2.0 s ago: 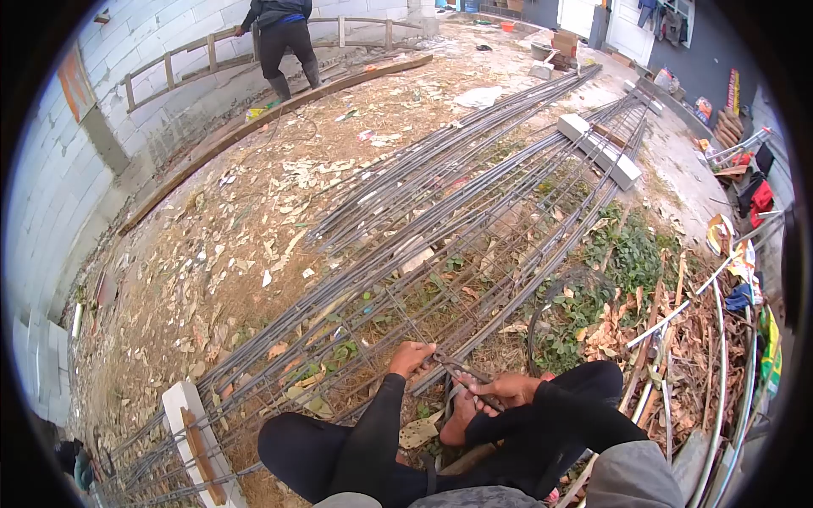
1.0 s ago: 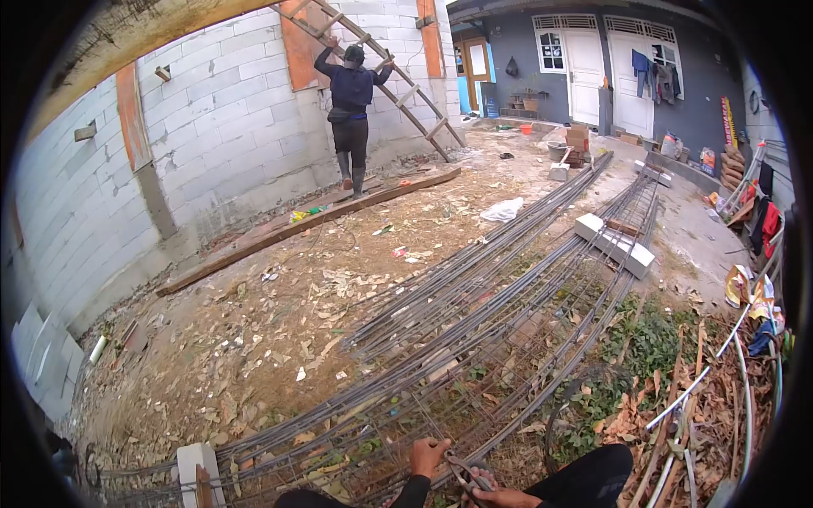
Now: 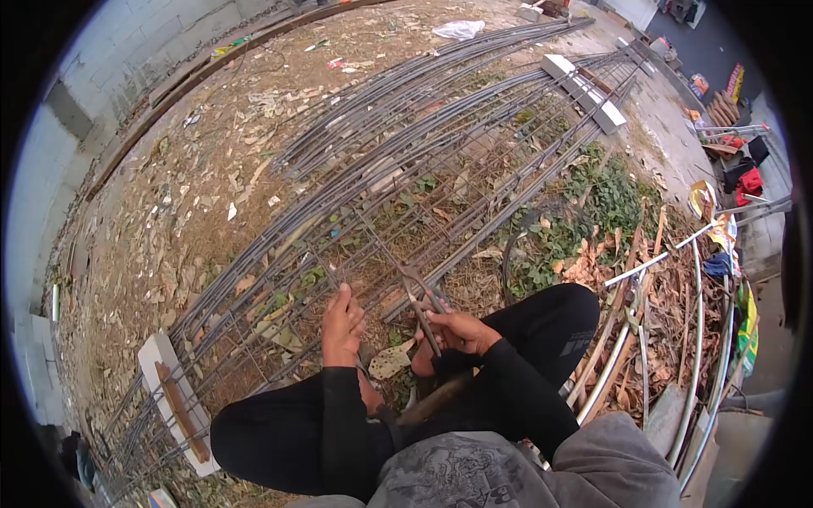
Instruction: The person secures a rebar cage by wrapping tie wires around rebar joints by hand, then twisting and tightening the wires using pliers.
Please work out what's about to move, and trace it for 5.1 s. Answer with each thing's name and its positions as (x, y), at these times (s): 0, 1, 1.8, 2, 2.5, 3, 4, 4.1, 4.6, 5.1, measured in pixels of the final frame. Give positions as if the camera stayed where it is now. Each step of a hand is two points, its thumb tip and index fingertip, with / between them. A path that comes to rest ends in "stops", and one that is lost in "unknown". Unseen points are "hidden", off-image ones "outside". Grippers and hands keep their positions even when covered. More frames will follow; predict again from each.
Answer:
long-handled steel pliers: (420, 298) (473, 283) stops
thin tie wire: (338, 278) (420, 302) (390, 294) (370, 302) (376, 299) (372, 296) (350, 303) (348, 303) (344, 304) (357, 314)
left hand: (342, 284)/(358, 285) (424, 314)/(439, 321) (379, 299)/(382, 296) (363, 297)/(364, 291) (371, 304)/(368, 300) (367, 310)/(367, 291) (354, 307)/(354, 312) stops
right hand: (430, 312)/(418, 305) (426, 292)/(419, 296) (401, 299)/(399, 306) (384, 307)/(380, 304) (399, 305)/(385, 296) (403, 300)/(385, 293) (361, 290)/(364, 289) (351, 295)/(355, 291) (342, 305)/(349, 293) (361, 314)/(361, 320)

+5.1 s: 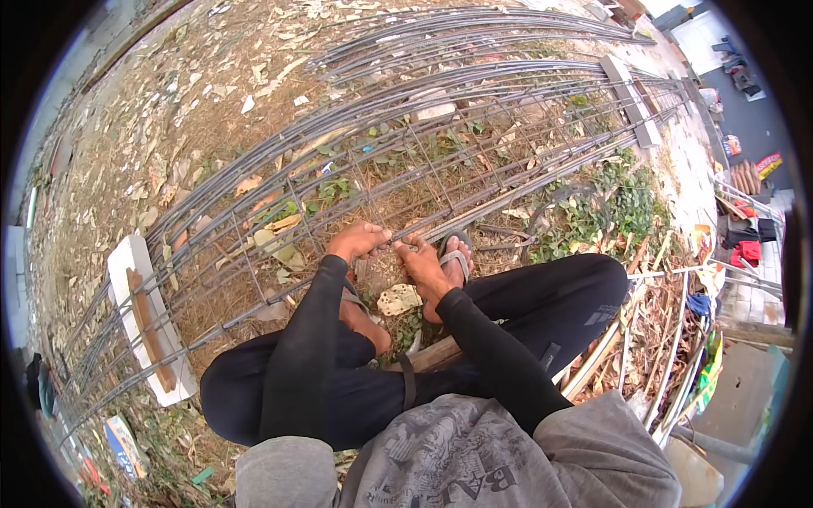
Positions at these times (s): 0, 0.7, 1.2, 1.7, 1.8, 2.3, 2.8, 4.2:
right hand: (398, 241)/(395, 248) (391, 239)/(394, 255) (394, 240)/(400, 251) (397, 264)/(393, 255) (393, 277)/(387, 260) (395, 274)/(391, 240) (384, 279)/(387, 245) (352, 227)/(368, 226)

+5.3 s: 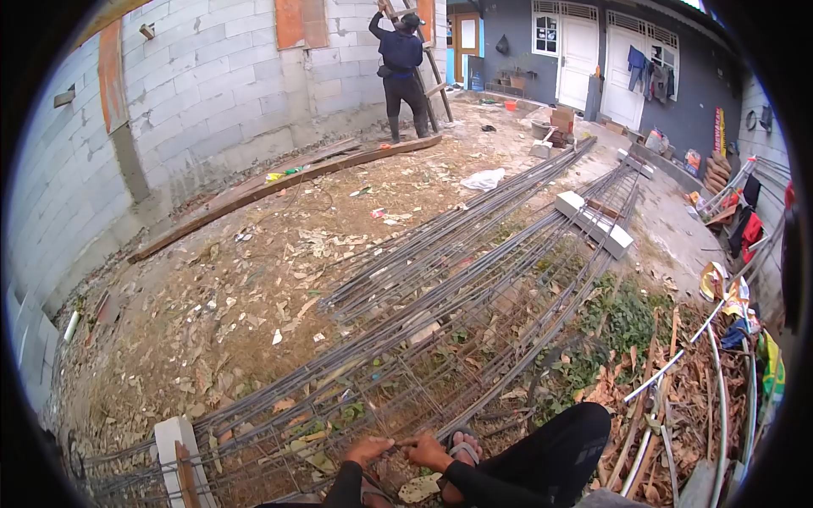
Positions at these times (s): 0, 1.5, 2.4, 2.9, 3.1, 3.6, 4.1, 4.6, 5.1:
long-handled steel pliers: (503, 425) (503, 425) (503, 425) (503, 425) (503, 425) (517, 420) (503, 401) (441, 466) (434, 467)
right hand: (404, 449)/(399, 446) (404, 442)/(405, 450) (416, 444)/(414, 451) (466, 416)/(465, 424) (503, 412)/(515, 423) (507, 411)/(519, 421) (485, 428)/(488, 412) (439, 489)/(436, 472) (437, 491)/(429, 472)

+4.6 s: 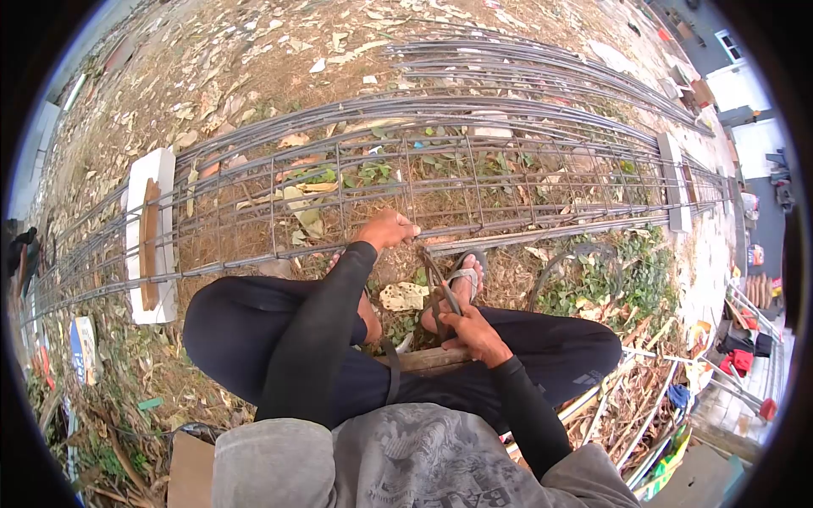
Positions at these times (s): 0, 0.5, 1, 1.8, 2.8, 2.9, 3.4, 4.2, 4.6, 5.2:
right hand: (442, 319)/(443, 294) (437, 320)/(434, 288) (438, 317)/(432, 289) (443, 304)/(442, 275) (438, 317)/(436, 288) (439, 315)/(437, 287) (437, 313)/(435, 283) (439, 314)/(434, 284) (434, 313)/(430, 285) (441, 299)/(438, 280)

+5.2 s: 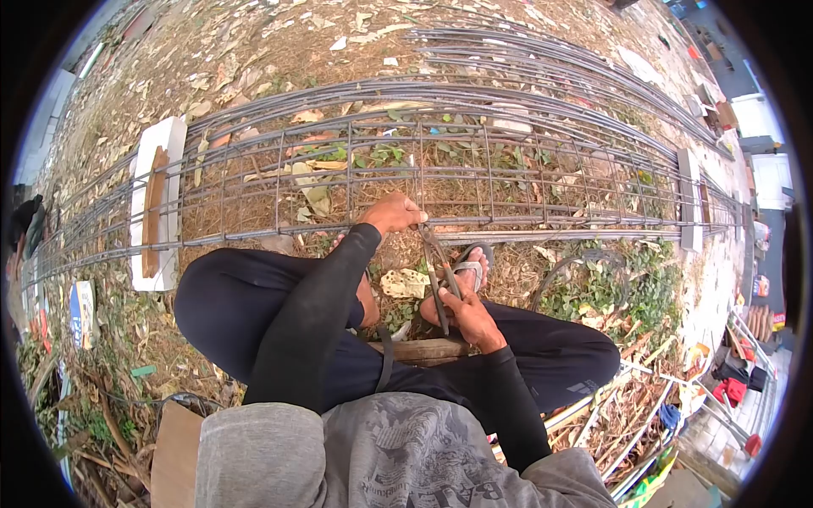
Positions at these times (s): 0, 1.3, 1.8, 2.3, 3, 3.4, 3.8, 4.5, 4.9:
long-handled steel pliers: (440, 268) (440, 264) (440, 266) (442, 257) (432, 267) (444, 258) (454, 264) (454, 271) (471, 261)
right hand: (442, 290)/(441, 270) (440, 291)/(453, 284) (441, 287)/(435, 288) (449, 288)/(466, 282) (434, 296)/(429, 292) (451, 288)/(468, 274) (432, 301)/(436, 295) (431, 293)/(427, 302) (455, 295)/(475, 278)

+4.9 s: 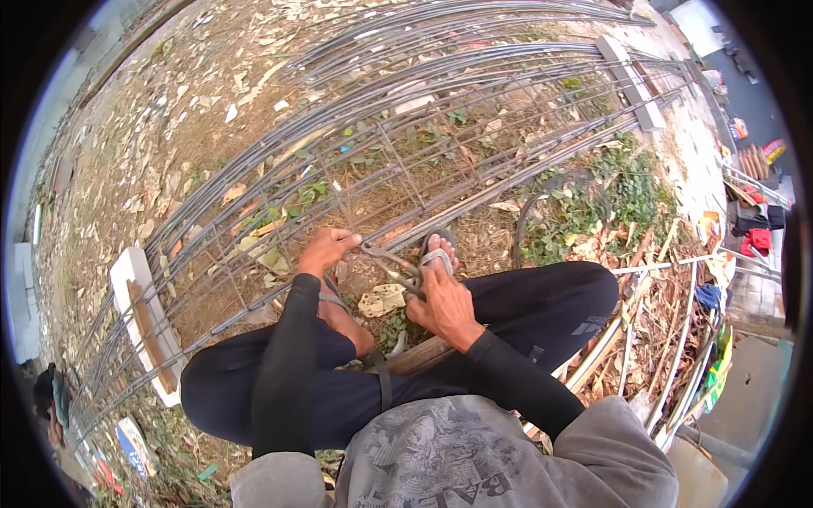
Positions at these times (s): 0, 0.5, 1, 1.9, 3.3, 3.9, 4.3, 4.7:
long-handled steel pliers: (395, 268) (390, 282) (388, 286) (384, 289) (330, 322) stops
thin tie wire: (360, 243) (359, 243) (349, 259) (353, 266) (331, 280) (287, 266) (287, 261) (295, 263)
left hand: (361, 238)/(353, 243) (362, 237)/(356, 243) (349, 264)/(342, 265) (358, 270)/(365, 271) (323, 281)/(331, 280) (285, 273)/(292, 273) (290, 273)/(291, 268) (299, 273)/(303, 269)
right hand: (415, 297)/(426, 272) (391, 312)/(394, 304) (399, 295)/(399, 304) (390, 303)/(380, 309) (344, 283)/(341, 275) (288, 256)/(290, 252) (296, 247)/(300, 239) (292, 263)/(301, 255)

